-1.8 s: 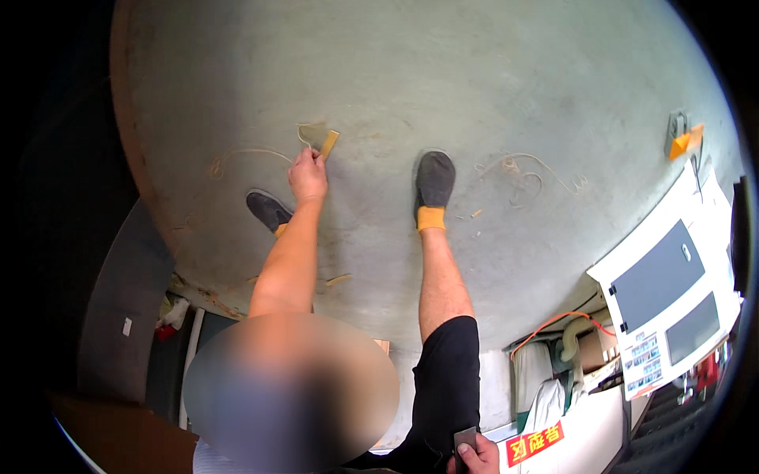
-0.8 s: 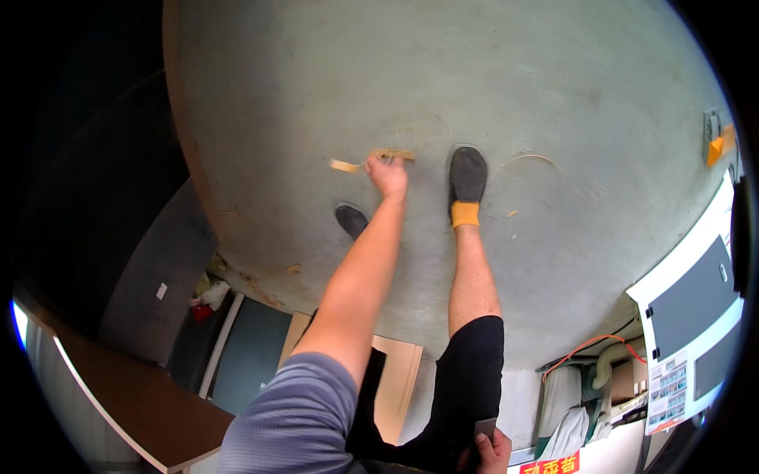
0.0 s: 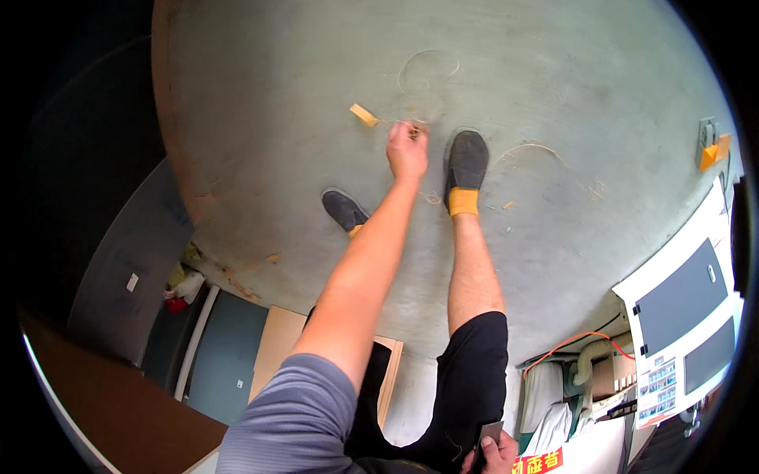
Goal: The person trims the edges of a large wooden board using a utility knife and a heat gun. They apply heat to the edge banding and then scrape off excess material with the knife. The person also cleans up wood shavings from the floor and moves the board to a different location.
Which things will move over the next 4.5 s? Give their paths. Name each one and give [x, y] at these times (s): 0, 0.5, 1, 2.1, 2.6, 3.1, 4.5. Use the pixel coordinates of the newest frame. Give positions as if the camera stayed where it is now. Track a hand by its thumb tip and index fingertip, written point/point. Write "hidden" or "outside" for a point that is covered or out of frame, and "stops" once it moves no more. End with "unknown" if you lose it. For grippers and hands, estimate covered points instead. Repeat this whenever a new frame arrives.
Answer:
flat metal scraper blade: [489, 436] [478, 438] [421, 417] hidden hidden hidden [448, 397]
bunch of edge banding offcuts and thin shavings: [406, 126] [513, 146] [411, 162] [359, 255] [280, 247] [325, 264] [332, 351]
left hand: [426, 135]/[419, 131] [511, 154]/[510, 145] [432, 174]/[422, 170] [352, 260]/[341, 257] [272, 249]/[267, 245] [323, 273]/[318, 274] [340, 358]/[339, 353]
right hand: [492, 432]/[478, 447] [476, 437]/[467, 447] [416, 422]/[412, 423] [452, 440]/[455, 442] [454, 441]/[457, 447] [445, 422]/[450, 421] [447, 395]/[445, 399]

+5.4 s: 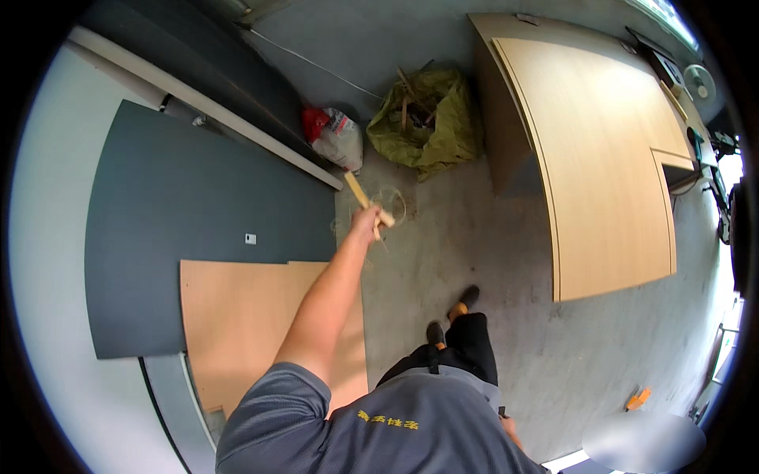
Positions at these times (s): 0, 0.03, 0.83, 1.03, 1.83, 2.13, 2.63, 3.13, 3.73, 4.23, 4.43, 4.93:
flat metal scraper blade: [502, 412] [501, 407] [492, 314] [475, 304] [406, 263] [409, 257] [404, 250] [397, 261] stops
bunch of edge banding offcuts and thin shavings: [371, 207] [374, 193] [412, 121] stops
long tan edge banding strip: [386, 226] [386, 226] [386, 226] [386, 226] [403, 217] [381, 140] stops
coiled tangle of thin shavings: hidden hidden [406, 220] [406, 220] [406, 220] [406, 220] [406, 220] [453, 261] [455, 187] [482, 216] [463, 230] [388, 136]
left hand: [381, 207]/[379, 206] [381, 191]/[377, 190] [377, 140]/[373, 143] [380, 215]/[372, 214] [375, 210]/[372, 205] [387, 147]/[380, 140] [410, 218]/[400, 202] [450, 257]/[454, 255] [455, 188]/[459, 180] [482, 215]/[489, 210] [462, 227]/[467, 223] [396, 139]/[389, 130]
right hand: [497, 415]/[496, 418] [496, 409]/[496, 413] [486, 319]/[485, 322] [470, 307]/[471, 308] [404, 264]/[406, 265] [407, 258]/[410, 260] [403, 251]/[405, 252] [394, 259]/[397, 264] [399, 257]/[402, 266] [395, 254]/[394, 257] [393, 254]/[394, 263] [397, 260]/[399, 266]

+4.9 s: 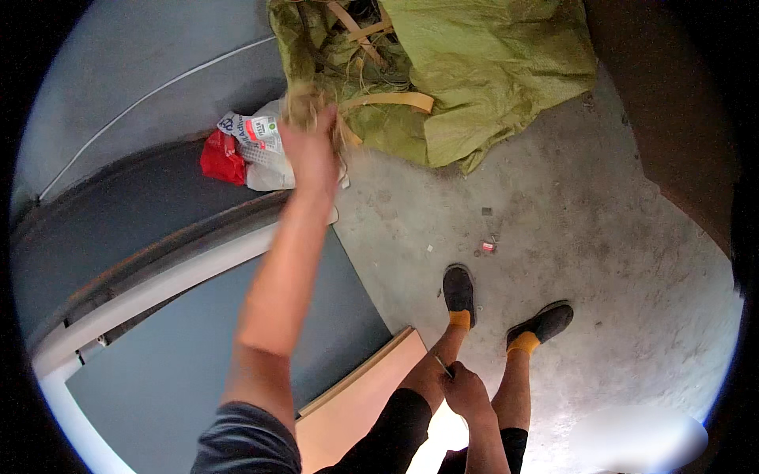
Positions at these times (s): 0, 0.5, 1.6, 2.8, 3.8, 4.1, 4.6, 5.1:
flat metal scraper blade: [446, 369] [600, 315] [361, 259] hidden hidden hidden hidden hidden
small curled shaving: [699, 225] [699, 225] [246, 218] hidden hidden hidden hidden hidden
left hand: [333, 102]/[306, 89] [412, 298]/[423, 272] [372, 414]/[376, 405] unknown
right hand: [441, 378]/[451, 375] [597, 310]/[607, 300] [360, 303]/[362, 231] outside unknown

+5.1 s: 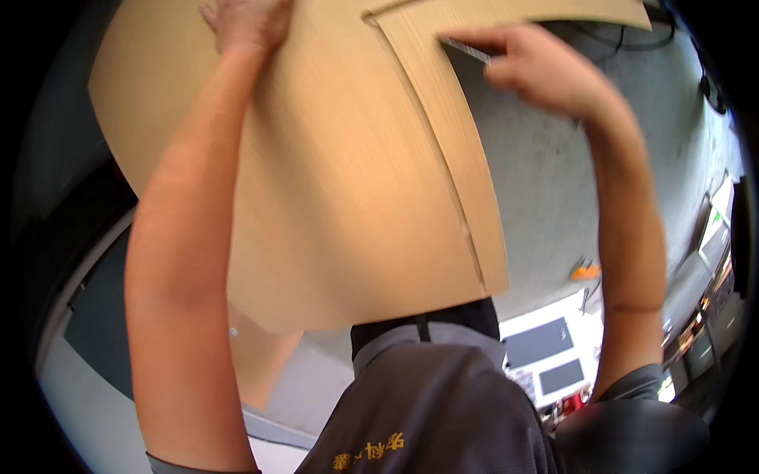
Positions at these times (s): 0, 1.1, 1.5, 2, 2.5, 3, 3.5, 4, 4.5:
flat metal scraper blade: [480, 56] [495, 83] [496, 59] [528, 352] [515, 96] [494, 65] [527, 351] [551, 274] [495, 91]
left hand: outside outside outside outside outside outside outside [450, 178]/[493, 133] [391, 22]/outside
right hand: [500, 72]/[449, 33] [509, 99]/[459, 48] [516, 79]/[467, 37] [540, 353]/[523, 341] [527, 117]/[479, 59] [515, 101]/[464, 65] [531, 359]/[514, 347] [548, 285]/[550, 251] [495, 102]/[470, 57]

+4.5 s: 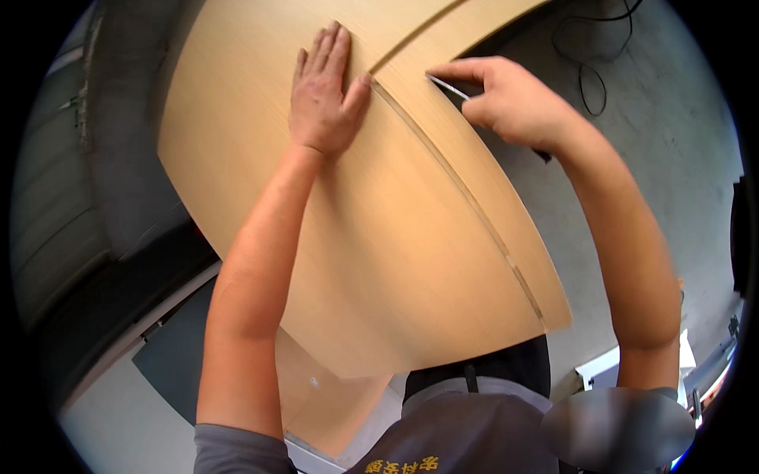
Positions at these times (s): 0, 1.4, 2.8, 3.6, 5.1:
flat metal scraper blade: [468, 101] [591, 376] [484, 141] [534, 123] [524, 106]
left hand: [366, 74]/[343, 28] [342, 106]/[333, 68] [328, 63]/[275, 65] [330, 67]/[279, 68] unknown
right hand: [469, 111]/[437, 78] [597, 377]/[583, 362] [483, 149]/[441, 124] [532, 137]/[500, 109] [519, 124]/[488, 95]

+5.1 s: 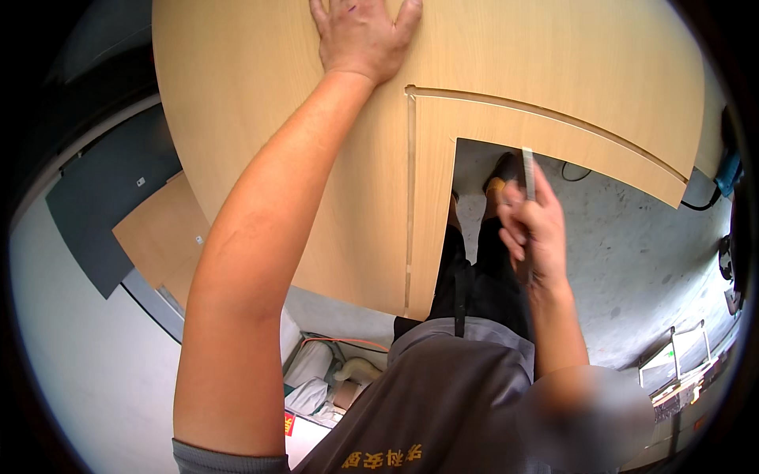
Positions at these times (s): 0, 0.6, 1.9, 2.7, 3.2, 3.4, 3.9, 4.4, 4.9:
flat metal scraper blade: [530, 196] [585, 225] [678, 257] [536, 191] [633, 261] [598, 242] [644, 270] [687, 279] [682, 266]
right hand: [514, 207]/[515, 154] [576, 218]/[570, 172] [675, 252]/[673, 227] [535, 208]/[523, 161] [639, 247]/[635, 213] [601, 224]/[584, 185] [652, 243]/[629, 224] [691, 253]/[677, 234] [687, 241]/[668, 227]

